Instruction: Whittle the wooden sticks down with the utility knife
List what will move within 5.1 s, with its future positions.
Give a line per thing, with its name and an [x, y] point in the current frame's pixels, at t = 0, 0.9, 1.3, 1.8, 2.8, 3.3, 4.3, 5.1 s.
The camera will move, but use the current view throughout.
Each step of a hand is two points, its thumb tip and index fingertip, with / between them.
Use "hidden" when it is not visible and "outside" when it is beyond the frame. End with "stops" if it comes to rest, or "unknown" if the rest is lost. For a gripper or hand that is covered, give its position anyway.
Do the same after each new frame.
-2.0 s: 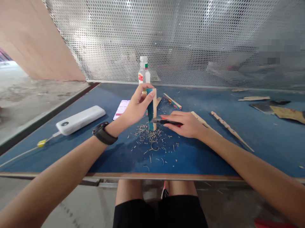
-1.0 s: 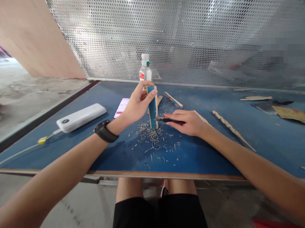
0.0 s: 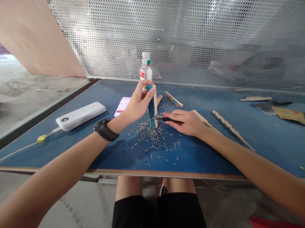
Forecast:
left hand: [158, 90]/[154, 88] [156, 90]/[150, 87] [154, 90]/[149, 88] [153, 89]/[147, 89] [153, 89]/[148, 88] [150, 89]/[145, 88] stops

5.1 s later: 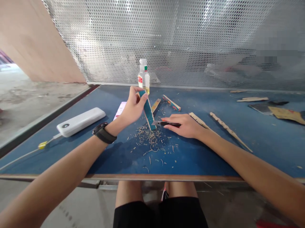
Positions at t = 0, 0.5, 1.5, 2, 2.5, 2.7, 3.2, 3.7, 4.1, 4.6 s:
black and red utility knife: [168, 124] [168, 124] [166, 124] [172, 112] [163, 119] [162, 131] [163, 123] [165, 124] [165, 122] [166, 121]
left hand: [149, 94]/[142, 93] [147, 94]/[141, 93] [149, 95]/[144, 93] [146, 95]/[146, 91] [149, 93]/[148, 93] [149, 92]/[148, 93] [154, 94]/[150, 94] [156, 95]/[152, 95] stops
right hand: [165, 126]/[159, 121] [165, 127]/[159, 121] [165, 125]/[160, 120] [169, 116]/[165, 109] [162, 120]/[158, 117] [160, 131]/[155, 128] [162, 126]/[156, 120] [165, 126]/[158, 121] [164, 124]/[158, 118] [165, 122]/[159, 115]

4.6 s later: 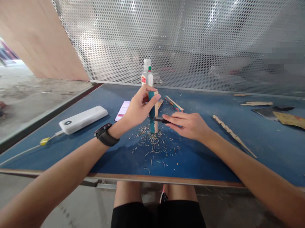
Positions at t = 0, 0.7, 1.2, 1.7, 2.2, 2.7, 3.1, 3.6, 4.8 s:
black and red utility knife: [169, 122] [164, 134] [165, 128] [164, 131] [164, 128] [165, 125] [166, 122] [164, 132] [166, 122]
right hand: [168, 123]/[162, 116] [163, 134]/[157, 130] [165, 129]/[158, 123] [164, 131]/[158, 125] [164, 130]/[158, 124] [164, 127]/[158, 120] [165, 125]/[159, 118] [162, 133]/[156, 128] [164, 124]/[159, 117]

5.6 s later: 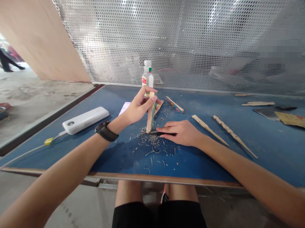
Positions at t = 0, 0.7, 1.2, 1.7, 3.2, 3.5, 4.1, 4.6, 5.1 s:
black and red utility knife: [163, 133] [165, 129] [166, 123] [163, 133] [165, 128] [165, 129] [165, 134] [166, 130] [166, 120]
left hand: [158, 98]/[155, 94] [158, 98]/[154, 94] [156, 97]/[152, 94] [155, 96]/[151, 94] [153, 98]/[149, 96] [153, 97]/[149, 95] [153, 97]/[149, 95] [156, 98]/[152, 96] [156, 96]/[153, 91]
right hand: [161, 135]/[156, 131] [163, 132]/[157, 126] [164, 125]/[158, 118] [162, 136]/[156, 131] [164, 130]/[157, 124] [164, 131]/[157, 125] [163, 135]/[157, 131] [163, 133]/[159, 127] [166, 121]/[162, 116]

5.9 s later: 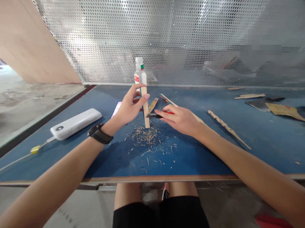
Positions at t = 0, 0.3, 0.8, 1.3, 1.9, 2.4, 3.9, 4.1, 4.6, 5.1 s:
black and red utility knife: [162, 116] [161, 119] [160, 126] [160, 120] [160, 124] [160, 123] [159, 124] [161, 120] [163, 117] [159, 119]
right hand: [163, 118]/[154, 112] [159, 121]/[153, 115] [157, 127]/[153, 124] [159, 122]/[154, 117] [158, 126]/[153, 122] [158, 126]/[153, 121] [157, 126]/[153, 122] [159, 122]/[154, 116] [165, 121]/[160, 115] [161, 121]/[155, 116]

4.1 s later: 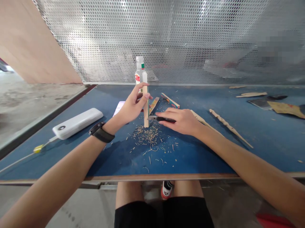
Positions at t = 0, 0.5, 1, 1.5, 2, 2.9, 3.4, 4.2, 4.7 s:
black and red utility knife: [163, 119] [164, 116] [161, 118] [161, 127] [161, 123] [161, 125] [163, 123] [162, 118] [159, 126]
right hand: [161, 121]/[155, 115] [167, 119]/[161, 113] [162, 120]/[156, 115] [160, 130]/[153, 125] [161, 125]/[154, 120] [162, 127]/[154, 121] [163, 125]/[154, 119] [163, 121]/[155, 114] [160, 128]/[152, 122]

